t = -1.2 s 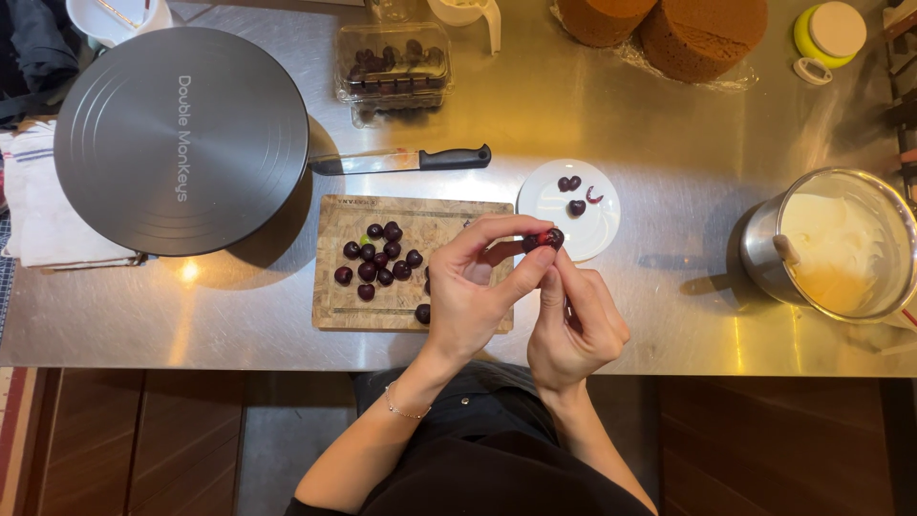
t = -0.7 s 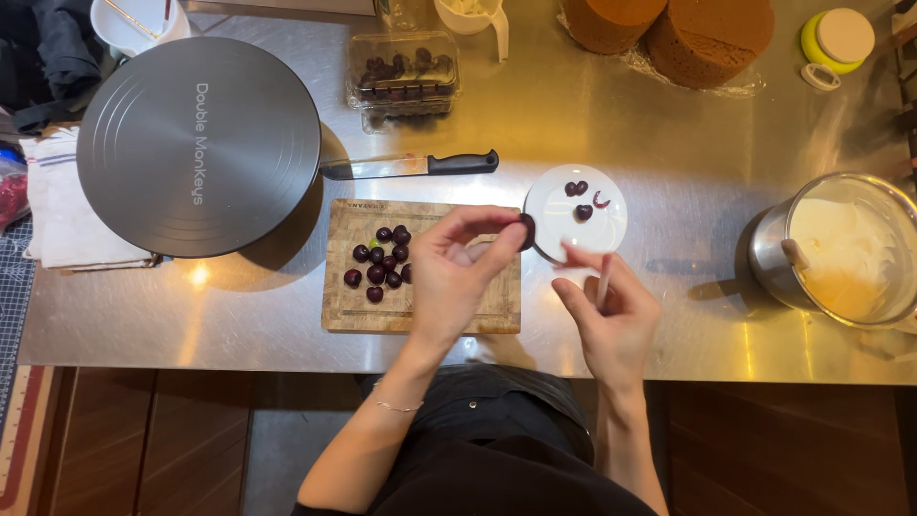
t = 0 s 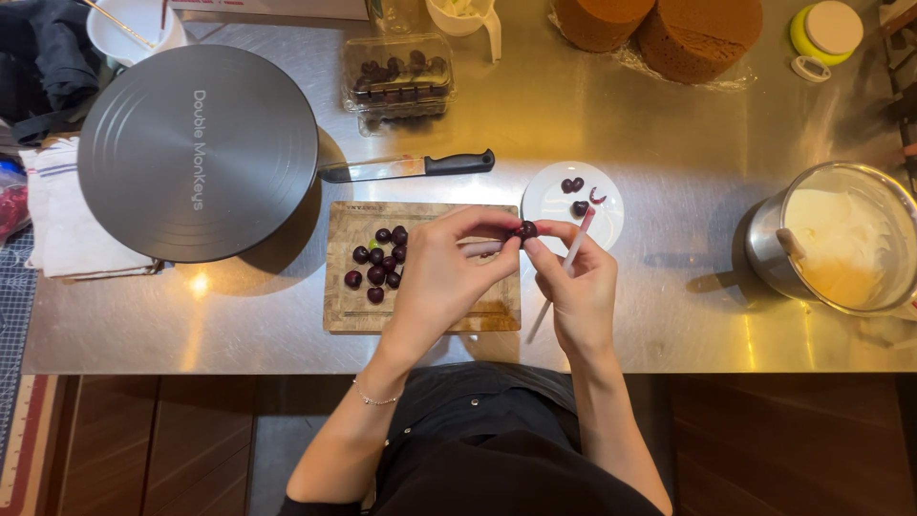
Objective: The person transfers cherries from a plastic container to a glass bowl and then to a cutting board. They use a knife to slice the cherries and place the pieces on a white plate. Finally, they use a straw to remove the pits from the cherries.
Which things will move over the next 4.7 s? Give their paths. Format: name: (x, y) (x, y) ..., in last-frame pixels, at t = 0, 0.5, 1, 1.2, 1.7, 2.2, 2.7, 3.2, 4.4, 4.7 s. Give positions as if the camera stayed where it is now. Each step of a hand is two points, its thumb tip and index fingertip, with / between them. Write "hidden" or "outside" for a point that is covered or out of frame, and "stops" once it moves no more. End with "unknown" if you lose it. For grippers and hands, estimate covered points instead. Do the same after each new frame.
white straw with red-stained tip: (562, 274) (572, 267) (577, 259) (571, 261) (569, 259) (568, 262) (611, 232) (580, 271) (580, 249) (542, 254)
dark red cherry: (526, 229) (533, 222) (537, 218) (536, 220) (537, 224) (534, 236) (578, 220) (588, 220) stops
left hand: (525, 243)/(524, 223) (522, 232)/(528, 223) (522, 224)/(528, 222) (522, 225)/(531, 218) (525, 225)/(530, 221) (488, 235)/(498, 223) (469, 194)/(473, 189) (452, 195)/(458, 185) (524, 264)/(532, 269) (458, 272)/(454, 257)
right hand: (531, 244)/(532, 228) (534, 236)/(538, 221) (539, 234)/(546, 219) (536, 229)/(544, 205) (533, 231)/(538, 214) (536, 240)/(536, 231) (583, 221)/(595, 212) (586, 231)/(604, 206) (568, 231)/(546, 231) (529, 243)/(510, 253)

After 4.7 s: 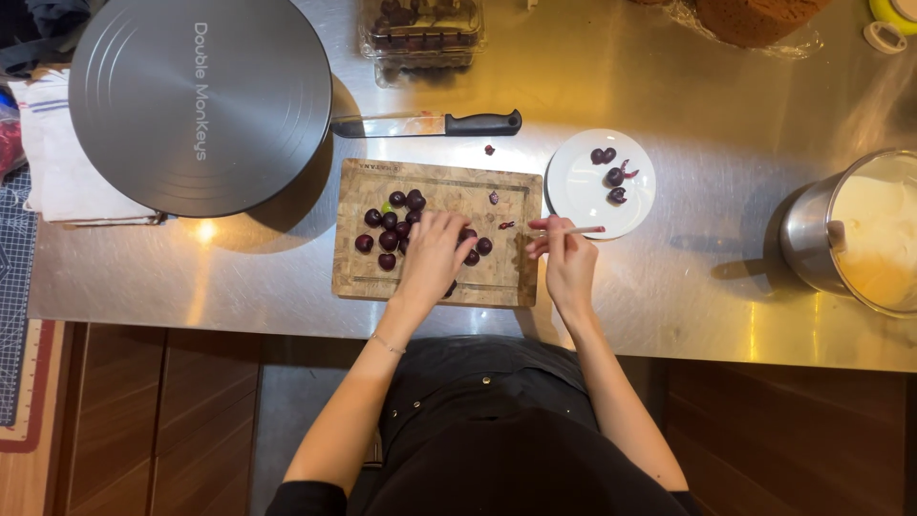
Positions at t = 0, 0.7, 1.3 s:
white straw with red-stained tip: (566, 231) (614, 229) (570, 243)
dark red cherry: (484, 245) (521, 229) (516, 244)
left hand: (474, 243)/(470, 227) (516, 239)/(518, 215) (514, 260)/(526, 237)
right hand: (553, 218)/(531, 227) (568, 221)/(558, 219) (533, 243)/(531, 242)

